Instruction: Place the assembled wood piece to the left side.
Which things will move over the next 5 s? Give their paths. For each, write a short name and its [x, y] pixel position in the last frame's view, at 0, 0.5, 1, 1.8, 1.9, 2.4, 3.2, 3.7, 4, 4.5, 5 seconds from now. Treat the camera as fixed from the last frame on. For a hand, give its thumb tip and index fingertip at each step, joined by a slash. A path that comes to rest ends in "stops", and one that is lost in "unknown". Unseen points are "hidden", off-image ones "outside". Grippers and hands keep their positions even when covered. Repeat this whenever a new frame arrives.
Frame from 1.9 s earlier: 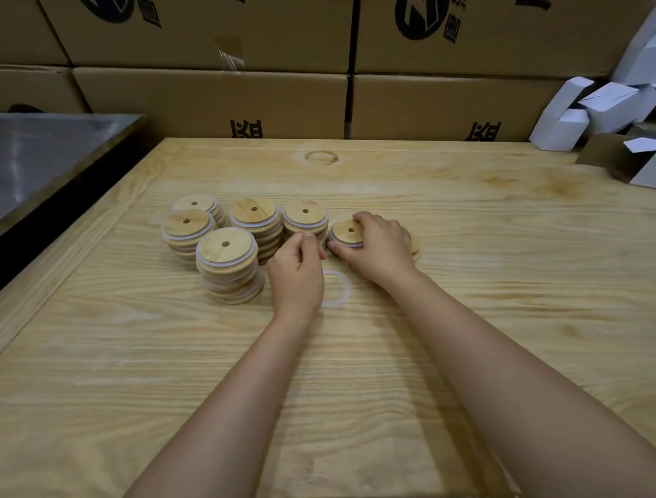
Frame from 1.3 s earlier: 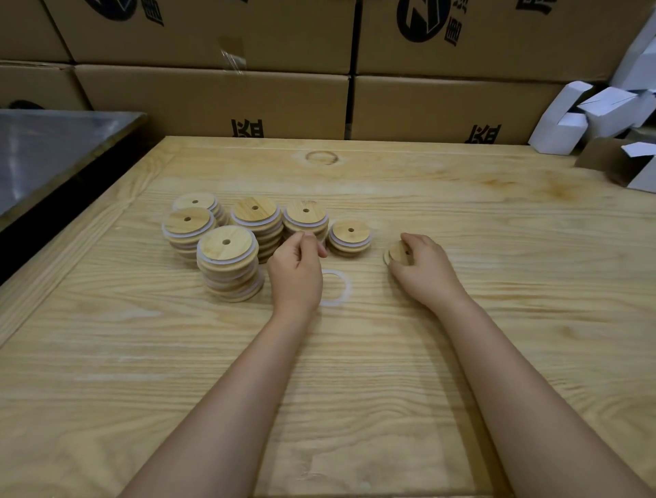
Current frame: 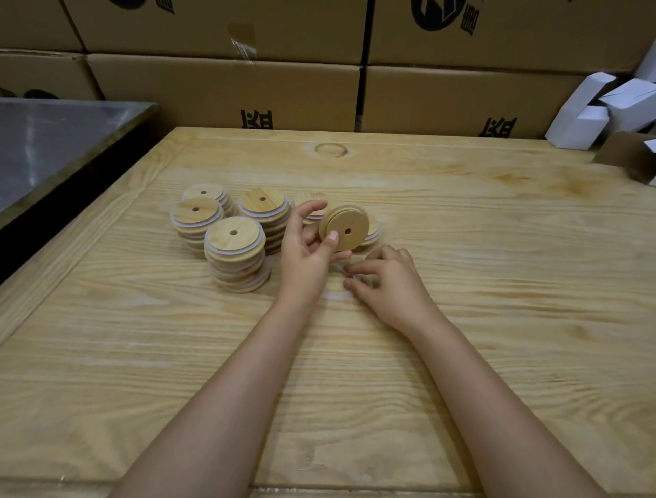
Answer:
round wooden lid with center hole: [345, 228] [354, 239] [359, 245] [366, 253] [366, 253] [366, 253] [363, 252] [359, 245] [354, 239] [357, 230] [361, 239]
translucent silicone washer ring: [339, 282] [356, 284] [366, 257] [368, 257] [368, 257] [368, 257] [364, 255] [360, 248] [356, 239] [358, 230] [363, 238]
left hand: [333, 235]/[326, 211] [341, 240]/[351, 234] [365, 238]/[355, 243] [347, 238]/[352, 241] [347, 239]/[352, 241] [344, 241]/[347, 243] [342, 239]/[341, 242] [349, 241]/[345, 228] [340, 234]/[338, 228] [345, 235]/[339, 230] [370, 249]/[354, 234]
right hand: [344, 277]/[343, 264] [360, 268]/[352, 265] [381, 246]/[380, 242] [379, 239]/[377, 235] [381, 238]/[377, 234] [383, 239]/[381, 238] [384, 247]/[383, 246] [380, 243]/[383, 242] [380, 237]/[381, 239] [377, 235]/[381, 238] [383, 232]/[383, 234]

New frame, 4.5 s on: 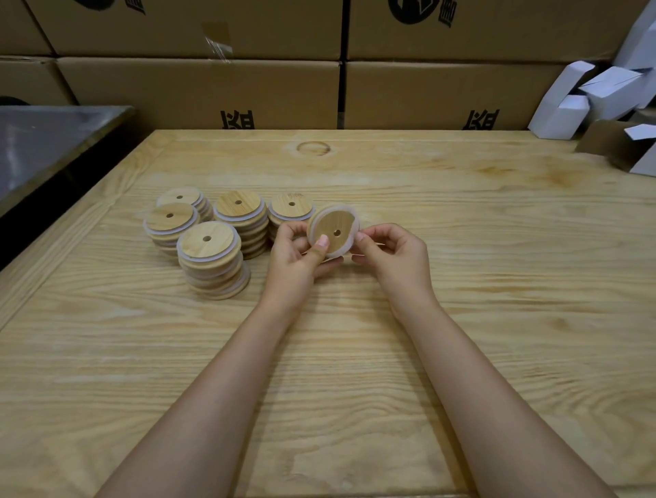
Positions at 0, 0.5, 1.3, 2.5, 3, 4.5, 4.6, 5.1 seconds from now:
round wooden lid with center hole: [334, 231] [339, 239] [348, 256] [336, 242] [334, 241] [333, 240] [331, 243] [327, 248]
translucent silicone washer ring: [334, 231] [339, 239] [348, 256] [336, 243] [334, 242] [334, 242] [331, 244] [327, 249]
left hand: [324, 236]/[317, 231] [348, 249]/[333, 234] [344, 253]/[337, 238] [330, 244]/[321, 230] [325, 243]/[319, 230] [323, 232]/[330, 216] [321, 233]/[330, 216] [318, 238]/[336, 232]

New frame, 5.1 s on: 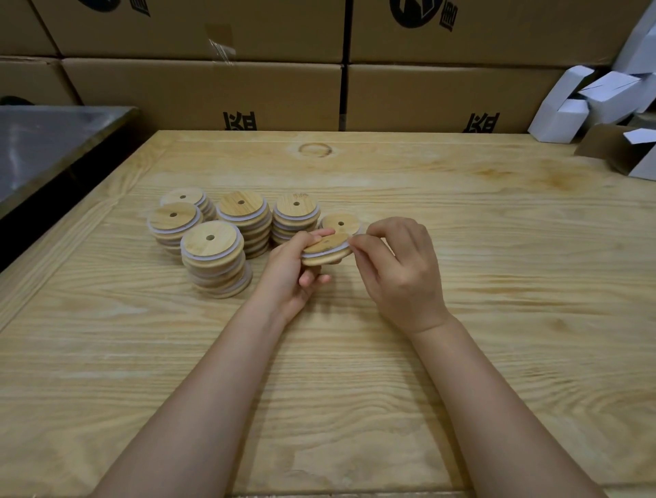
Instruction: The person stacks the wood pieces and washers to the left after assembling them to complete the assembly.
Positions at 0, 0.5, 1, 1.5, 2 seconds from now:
round wooden lid with center hole: [328, 247] [329, 249] [347, 255] [374, 232] [341, 220]
translucent silicone washer ring: [328, 249] [329, 250] [347, 257] [374, 234] [341, 222]
left hand: [319, 238]/[337, 233] [320, 238]/[341, 236] [334, 240]/[346, 231] [358, 272]/[337, 294] [375, 317]/[357, 321]
right hand: [365, 234]/[361, 237] [368, 238]/[362, 237] [364, 238]/[354, 248] [390, 225]/[383, 235] [355, 200]/[351, 221]

